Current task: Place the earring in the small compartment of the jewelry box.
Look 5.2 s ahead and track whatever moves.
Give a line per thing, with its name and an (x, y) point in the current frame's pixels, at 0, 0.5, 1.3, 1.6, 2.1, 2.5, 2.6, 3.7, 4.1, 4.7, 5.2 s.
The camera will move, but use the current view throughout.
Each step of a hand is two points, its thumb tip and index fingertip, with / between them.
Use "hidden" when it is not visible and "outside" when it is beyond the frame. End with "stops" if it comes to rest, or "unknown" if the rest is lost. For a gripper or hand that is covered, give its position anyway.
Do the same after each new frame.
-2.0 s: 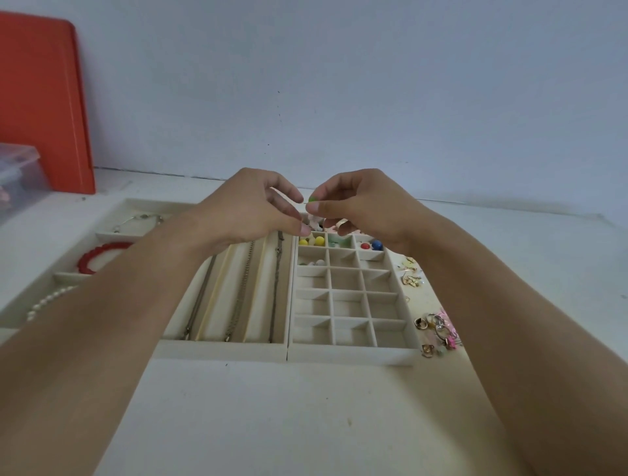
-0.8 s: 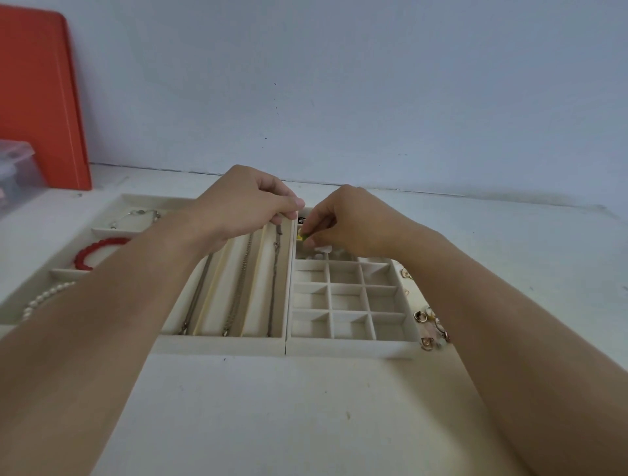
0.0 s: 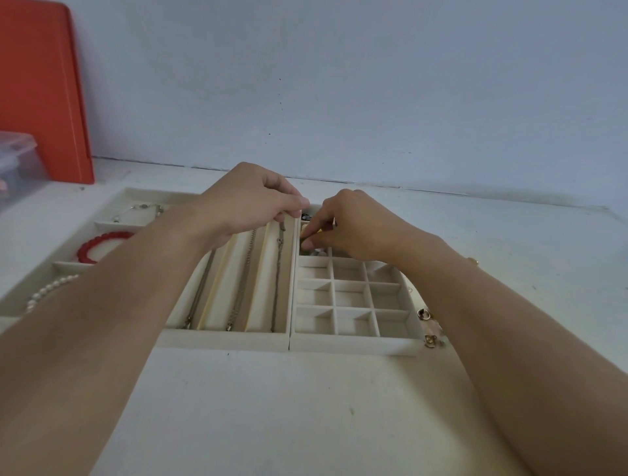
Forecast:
thin gold dangling earring: (413, 271) (413, 271) (413, 271) (413, 271) (413, 271) (413, 271) (417, 279) (408, 231) (396, 227) (379, 212) (374, 211)
left hand: (305, 201)/(303, 206) (308, 205)/(304, 210) (302, 202)/(300, 207) (303, 202)/(300, 206) (398, 237)/(397, 236) (410, 223)/(413, 219) (407, 224)/(410, 221) (409, 198)/(399, 206) (398, 195)/(390, 201) (383, 204)/(379, 187) (380, 193)/(371, 184)
right hand: (300, 245)/(296, 240) (302, 251)/(306, 243) (315, 242)/(307, 245) (324, 222)/(317, 224) (431, 255)/(425, 248) (412, 266)/(407, 260) (419, 267)/(412, 265) (421, 238)/(415, 241) (405, 259)/(400, 244) (409, 247)/(412, 249) (405, 255)/(403, 245)

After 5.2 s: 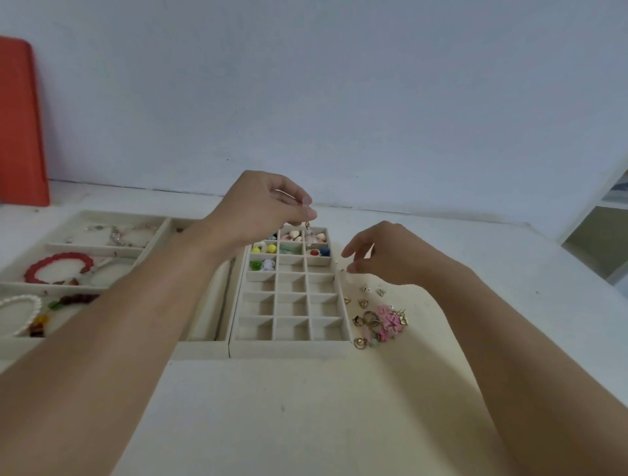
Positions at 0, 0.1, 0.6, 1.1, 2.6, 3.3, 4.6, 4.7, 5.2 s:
thin gold dangling earring: (343, 271) (345, 269) (350, 259) (350, 261) (289, 261) (287, 263) (288, 267) (286, 267) hidden
left hand: (315, 214)/(308, 206) (319, 219)/(312, 212) (321, 229)/(314, 221) (334, 270)/(348, 287) (278, 212)/(289, 214) (281, 212)/(291, 214) (282, 218)/(288, 219) (282, 218)/(288, 219) (271, 218)/(292, 192)
right hand: (346, 268)/(344, 259) (336, 275)/(342, 264) (348, 254)/(354, 256) (351, 253)/(354, 250) (300, 255)/(289, 253) (289, 262)/(288, 259) (300, 261)/(293, 270) (297, 259)/(289, 270) (302, 245)/(298, 250)

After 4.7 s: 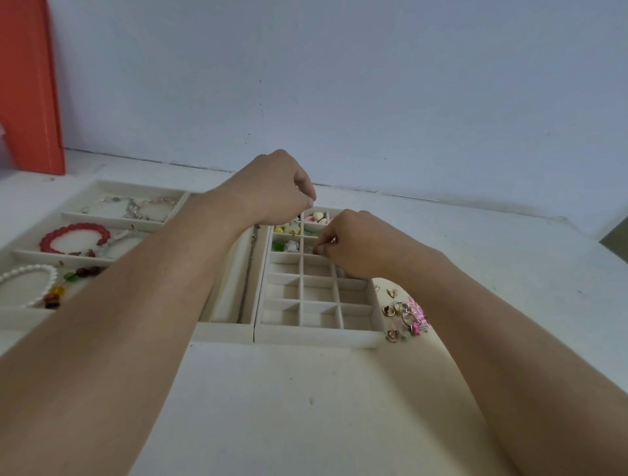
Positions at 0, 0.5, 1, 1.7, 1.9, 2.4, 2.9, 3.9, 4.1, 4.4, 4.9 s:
thin gold dangling earring: hidden hidden (309, 237) (318, 239) (317, 233) (321, 234) (320, 233) (314, 249) stops
left hand: (309, 197)/(316, 198) (298, 197)/(321, 170) (339, 222)/(315, 137) (336, 229)/(322, 145) (332, 230)/(325, 152) (326, 231)/(325, 162) (317, 244)/(324, 185) (305, 248)/(320, 215) (310, 246)/(321, 214) (307, 232)/(311, 201) (311, 213)/(304, 190)
right hand: (323, 242)/(314, 254) (328, 227)/(324, 233) (334, 197)/(322, 200) (341, 207)/(331, 207) (340, 216)/(336, 217) (336, 229)/(329, 226) (331, 227)/(324, 223) (322, 244)/(315, 245) (319, 245)/(315, 247) (321, 243)/(316, 250) (323, 245)/(323, 252)

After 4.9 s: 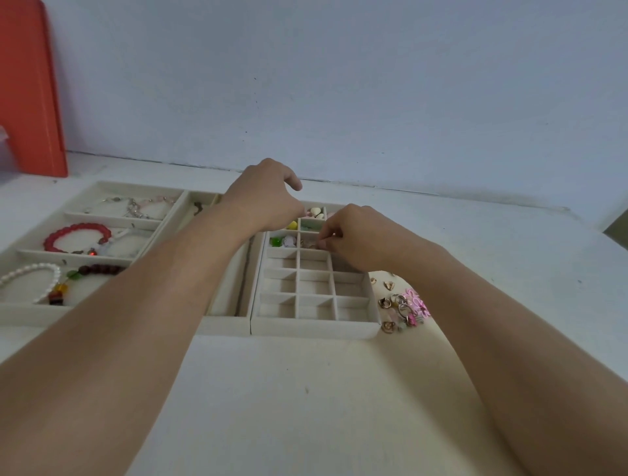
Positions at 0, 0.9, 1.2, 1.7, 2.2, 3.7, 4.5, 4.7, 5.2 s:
pink flower earring: (414, 311) (414, 311) (414, 311) (414, 311) (414, 311) (411, 300) (377, 250) (375, 254) (377, 238)
pink flower earring: (417, 302) (417, 302) (417, 302) (417, 302) (417, 302) (415, 290) (406, 293) (409, 291) (389, 233)
left hand: (307, 208)/(301, 185) (319, 235)/(311, 202) (316, 239)/(312, 214) (311, 238)/(311, 224) (306, 215)/(303, 206) (413, 283)/(411, 276) (373, 237)/(394, 244) (382, 246)/(398, 251) (392, 228)/(389, 238)
right hand: (320, 240)/(320, 247) (325, 238)/(316, 246) (329, 238)/(313, 247) (330, 237)/(312, 248) (341, 223)/(320, 235) (421, 293)/(427, 288) (406, 299)/(412, 291) (408, 286)/(411, 282) (404, 249)/(400, 230)

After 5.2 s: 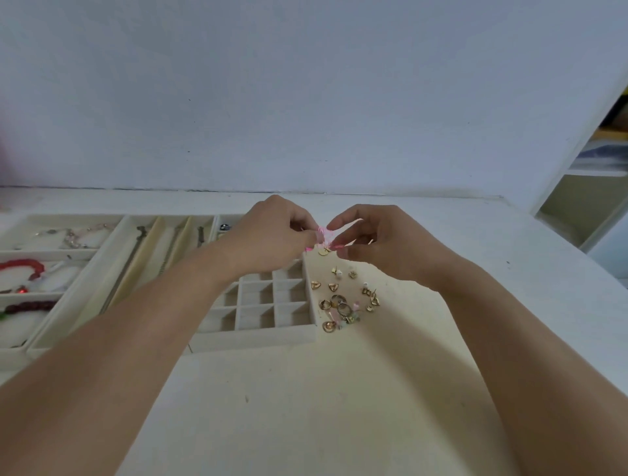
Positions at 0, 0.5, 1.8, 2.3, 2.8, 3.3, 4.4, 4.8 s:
pink flower earring: (312, 243) (307, 230) hidden (253, 221) (256, 224) (257, 224) (277, 217) (278, 216)
pink flower earring: (325, 238) (320, 235) (284, 245) (285, 253) (283, 251) (283, 253) stops
left hand: (325, 232)/(323, 242) (315, 219)/(313, 232) (259, 197)/(263, 199) (264, 203)/(266, 207) (267, 209)/(269, 212) (268, 210)/(270, 212) (282, 206)/(280, 209) (277, 205)/(272, 208)
right hand: (340, 251)/(333, 233) (316, 253)/(318, 236) (287, 244)/(290, 248) (286, 249)/(303, 248) (286, 253)/(292, 249) (287, 250)/(278, 255) (268, 234)/(272, 227) (274, 229)/(276, 227)

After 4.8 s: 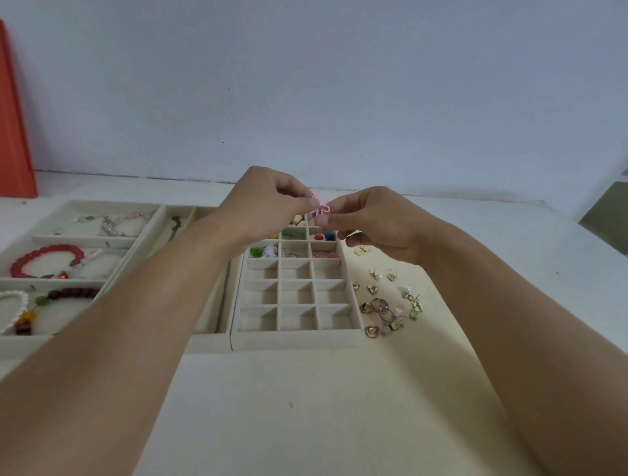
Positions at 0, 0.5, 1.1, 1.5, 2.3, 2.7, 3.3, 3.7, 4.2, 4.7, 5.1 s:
pink flower earring: (321, 212) (322, 212) (316, 210) (316, 216) (322, 219) (321, 246) (319, 253) (326, 253) (326, 253) (326, 253) hidden
left hand: (320, 201)/(315, 204) (319, 205)/(312, 209) (310, 201)/(316, 196) (311, 200)/(315, 192) (319, 215)/(317, 207) (311, 214)/(310, 206) (315, 217)/(311, 212) (314, 217)/(309, 213) (336, 228)/(335, 222) (353, 247)/(354, 239) (359, 262)/(360, 255)
right hand: (317, 226)/(318, 224) (333, 208)/(325, 212) (326, 216)/(331, 211) (326, 217)/(319, 219) (329, 218)/(331, 220) (325, 239)/(327, 244) (313, 253)/(326, 247) (327, 239)/(328, 242) (365, 220)/(369, 220) (380, 326)/(370, 301) (390, 292)/(379, 289)

